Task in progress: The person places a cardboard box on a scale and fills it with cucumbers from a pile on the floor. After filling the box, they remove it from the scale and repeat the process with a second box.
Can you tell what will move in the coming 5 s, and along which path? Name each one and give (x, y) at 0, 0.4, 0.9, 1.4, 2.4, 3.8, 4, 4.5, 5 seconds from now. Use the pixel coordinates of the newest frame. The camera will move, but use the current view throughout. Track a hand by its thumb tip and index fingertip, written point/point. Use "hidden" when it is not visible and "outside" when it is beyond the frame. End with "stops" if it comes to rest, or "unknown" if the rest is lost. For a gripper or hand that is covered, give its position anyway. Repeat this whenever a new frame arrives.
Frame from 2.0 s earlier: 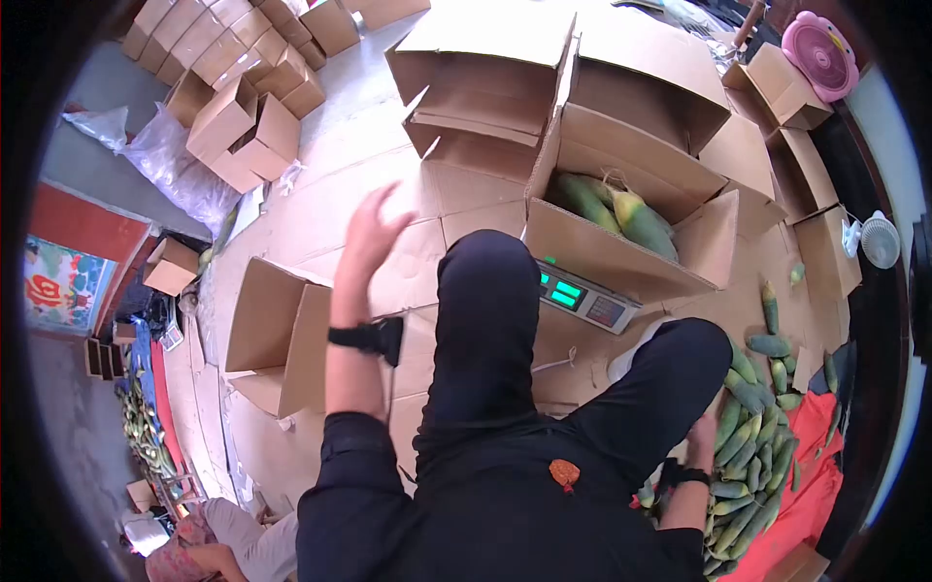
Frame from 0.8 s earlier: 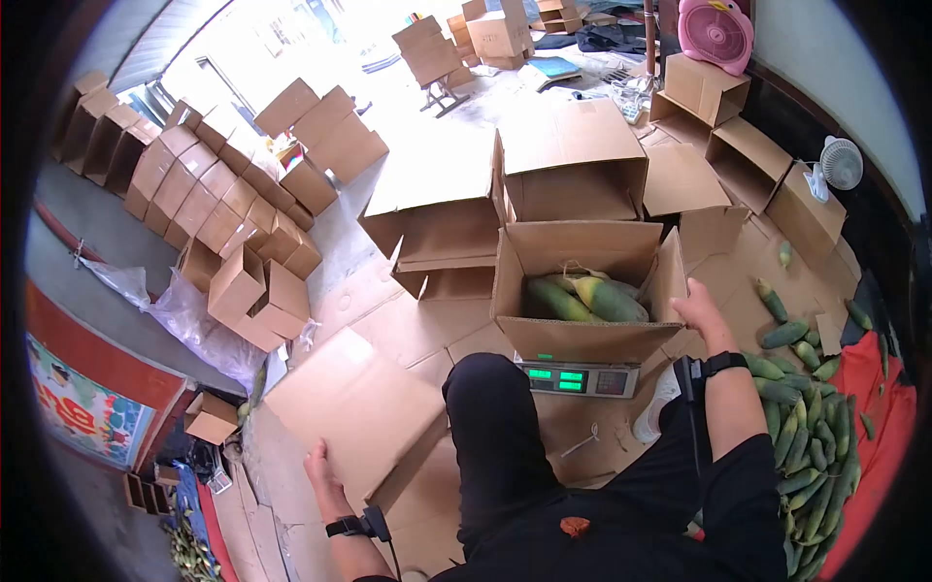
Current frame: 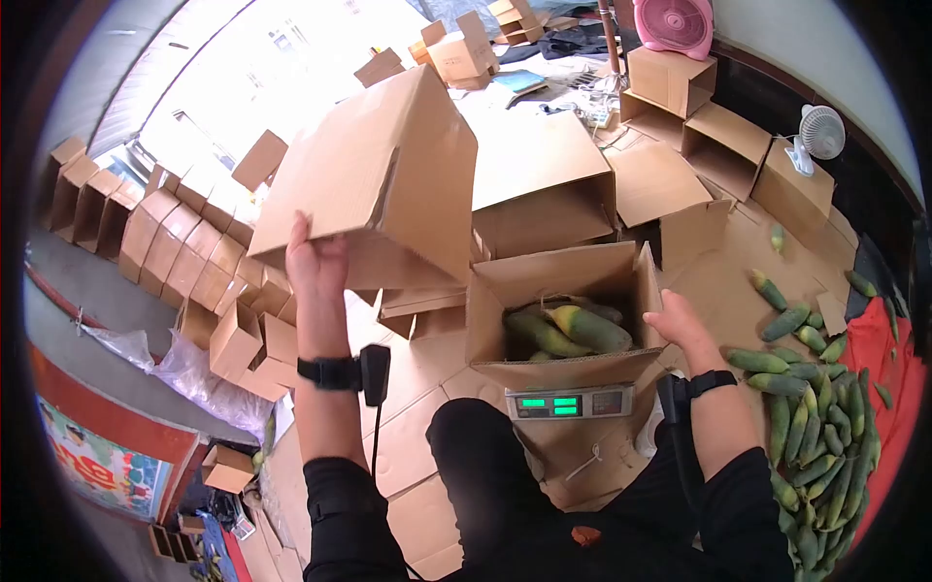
cardboard box of green vegetables: (562, 317) (562, 310) (564, 316) (560, 326) (542, 325) (382, 552) stops
open cardboard box: (376, 182) (431, 160) (426, 185) stops
left hand: (296, 212)/(305, 200) (394, 136)/(402, 136) (451, 243)/(450, 234) (468, 331)/(468, 328) (471, 329)/(460, 342) (349, 576)/outside (324, 551)/(318, 554) (340, 413)/(343, 404) (365, 147)/(386, 164)
right hand: (649, 317)/(662, 304) (646, 303)/(659, 294) (644, 302)/(657, 290) (646, 298)/(656, 287) (639, 303)/(655, 308) (406, 505)/(416, 505) (393, 439)/(410, 441) (572, 360)/(580, 361) (576, 389)/(579, 377)

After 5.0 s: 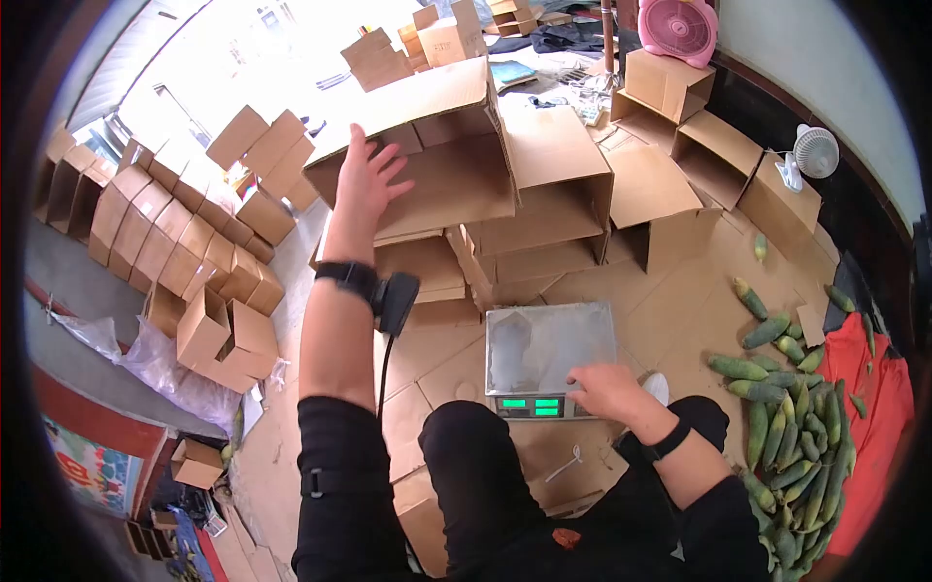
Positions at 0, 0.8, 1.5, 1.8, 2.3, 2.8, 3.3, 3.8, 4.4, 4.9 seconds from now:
open cardboard box: (422, 153) (457, 191) (560, 327) (575, 329) (571, 339) (552, 325) (550, 320) (547, 322) (548, 332) (554, 321)
small yellow-tipped green vegetable: hidden hidden hidden (748, 514) (748, 514) (674, 511) (671, 509) (727, 393) (597, 300) (550, 341)
left hand: (360, 124)/(378, 145) (427, 247)/(427, 230) (545, 384)/(547, 372) (550, 385)/(555, 373) (522, 343)/(521, 332) (470, 326)/(455, 305) (473, 336)/(460, 312) stops
right hand: (573, 397)/(576, 384) (588, 397)/(586, 383) (589, 428)/(591, 413) (598, 416)/(597, 398) (745, 413)/(744, 408) (671, 492)/(670, 486) (681, 485)/(678, 481) (748, 401)/(744, 390) (654, 311)/(632, 303) (675, 365)/(663, 361)

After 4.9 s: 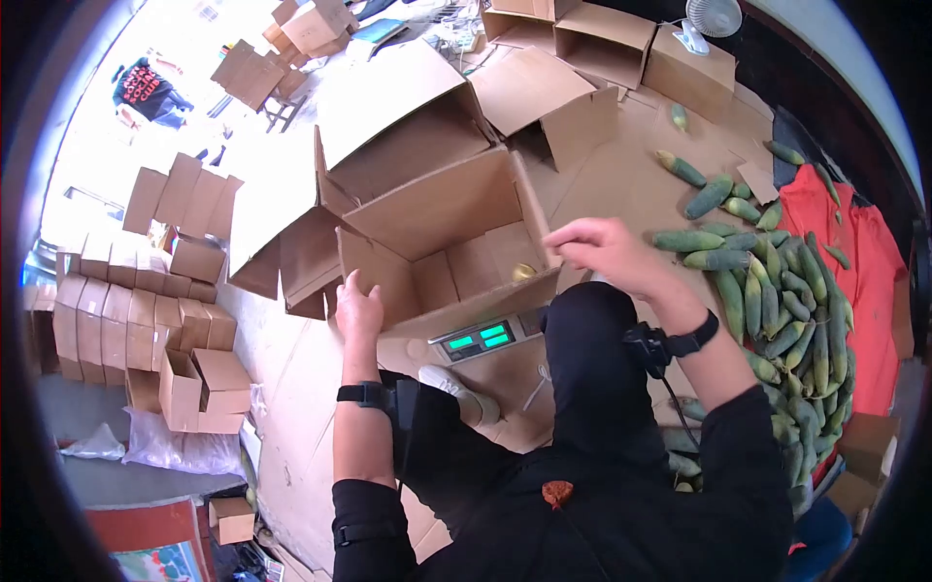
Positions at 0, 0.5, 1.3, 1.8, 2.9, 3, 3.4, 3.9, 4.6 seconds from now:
plump green vegetable: hidden hidden hidden (683, 279) (531, 240) stops
large gray-green vegetable: hidden hidden hidden hidden hidden hidden (704, 442) (697, 403) (668, 147)
right hand: (568, 250)/(554, 249) (636, 413)/(640, 401) (644, 431)/(646, 430) (701, 306)/(717, 286) (680, 323)/(681, 320) (683, 371)/(686, 369) (669, 431)/(669, 419) (690, 410)/(697, 387) (721, 182)/(765, 125)

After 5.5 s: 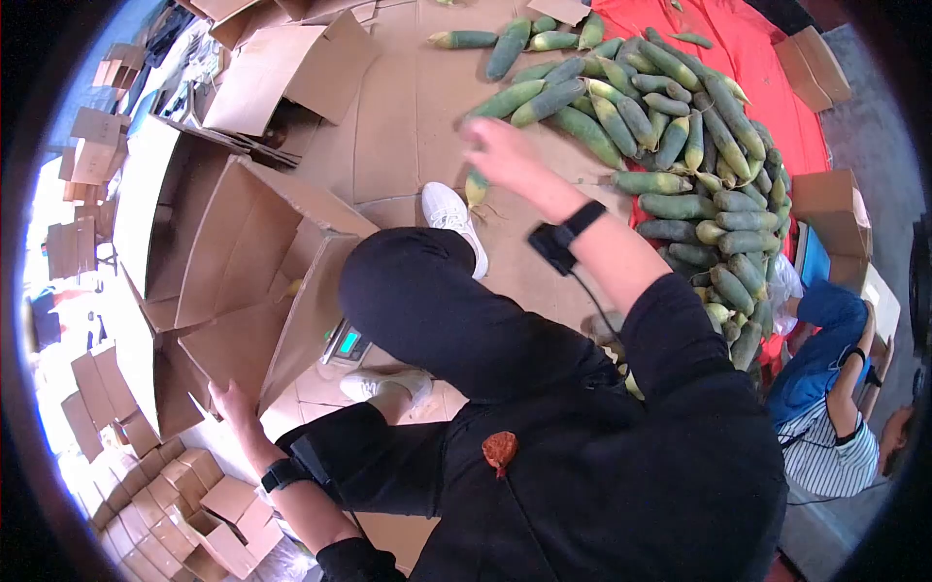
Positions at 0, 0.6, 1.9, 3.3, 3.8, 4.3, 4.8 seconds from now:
green vegetable with yellow root end: (478, 185) (478, 185) (483, 170) (241, 279) (262, 312) stops
short blue-green vegetable: (613, 260) (613, 260) (311, 253) stops
right hand: (470, 150)/(468, 134) (598, 257)/(597, 251) (456, 160)/(465, 134) (239, 297)/(213, 278) (530, 183)/(517, 166) (678, 244)/(684, 226) (680, 247)/(686, 234)

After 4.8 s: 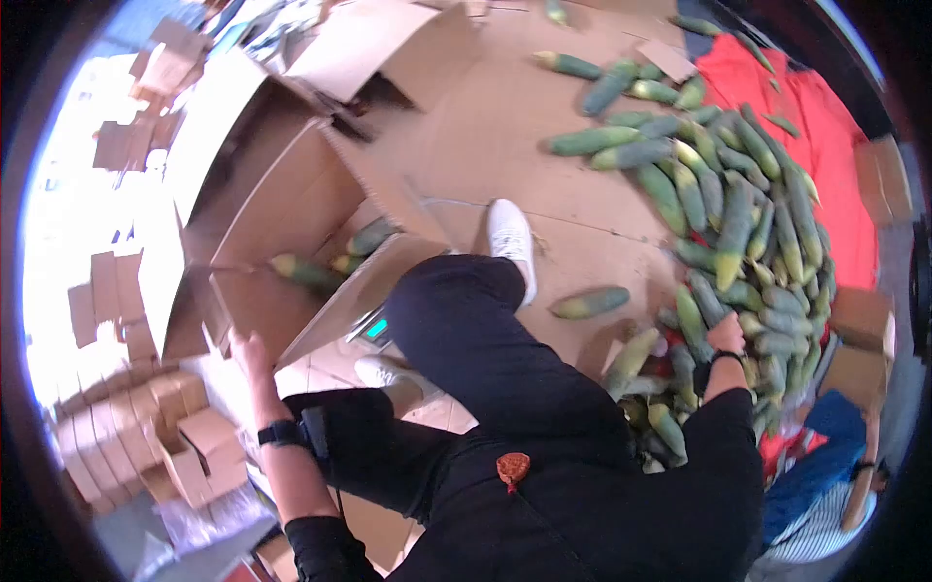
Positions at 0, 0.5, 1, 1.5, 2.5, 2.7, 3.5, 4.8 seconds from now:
open cardboard box: (317, 247) (309, 246) (304, 250) (316, 247) (309, 245) (308, 246) (317, 287) (312, 248)
tapered green vegetable: (590, 303) (590, 303) (590, 303) (590, 303) (595, 308) (584, 279) (291, 305) (298, 323)
long dark green vegetable: (711, 306) (694, 300) (516, 160) (335, 231) stops
large pale green vegetable: (631, 361) (631, 361) (631, 361) (631, 361) (631, 361) (631, 361) (631, 361) (631, 317)
right hand: (718, 332)/(727, 321) (697, 329)/(717, 308) (511, 214)/(520, 161) (442, 162)/(441, 135) (578, 316)/(573, 307) (577, 298)/(582, 270) (264, 283)/(242, 237) (611, 339)/(630, 321)

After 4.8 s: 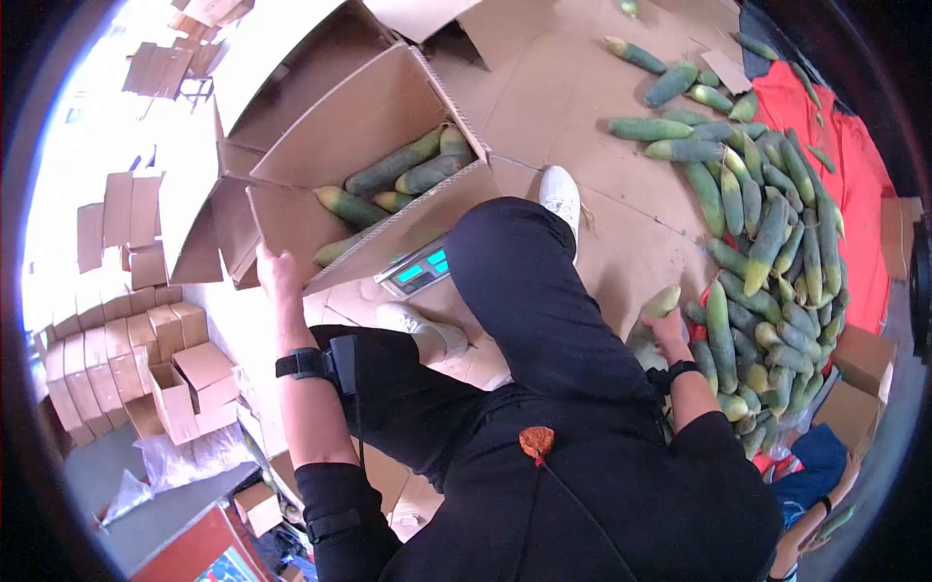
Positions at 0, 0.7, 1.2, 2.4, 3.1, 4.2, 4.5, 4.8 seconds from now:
large pale green vegetable: (661, 304) (475, 5) (392, 161) stops
brownish green vegetable: hidden (625, 367) (625, 367) (663, 328) (646, 186) hidden hidden hidden
right hand: (643, 320)/(661, 307) (355, 115)/(338, 12) (387, 106)/(383, 70) (659, 327)/(660, 317) (651, 204)/(676, 157) (681, 289)/(689, 273) (721, 351)/(736, 336) (720, 359)/(736, 345)

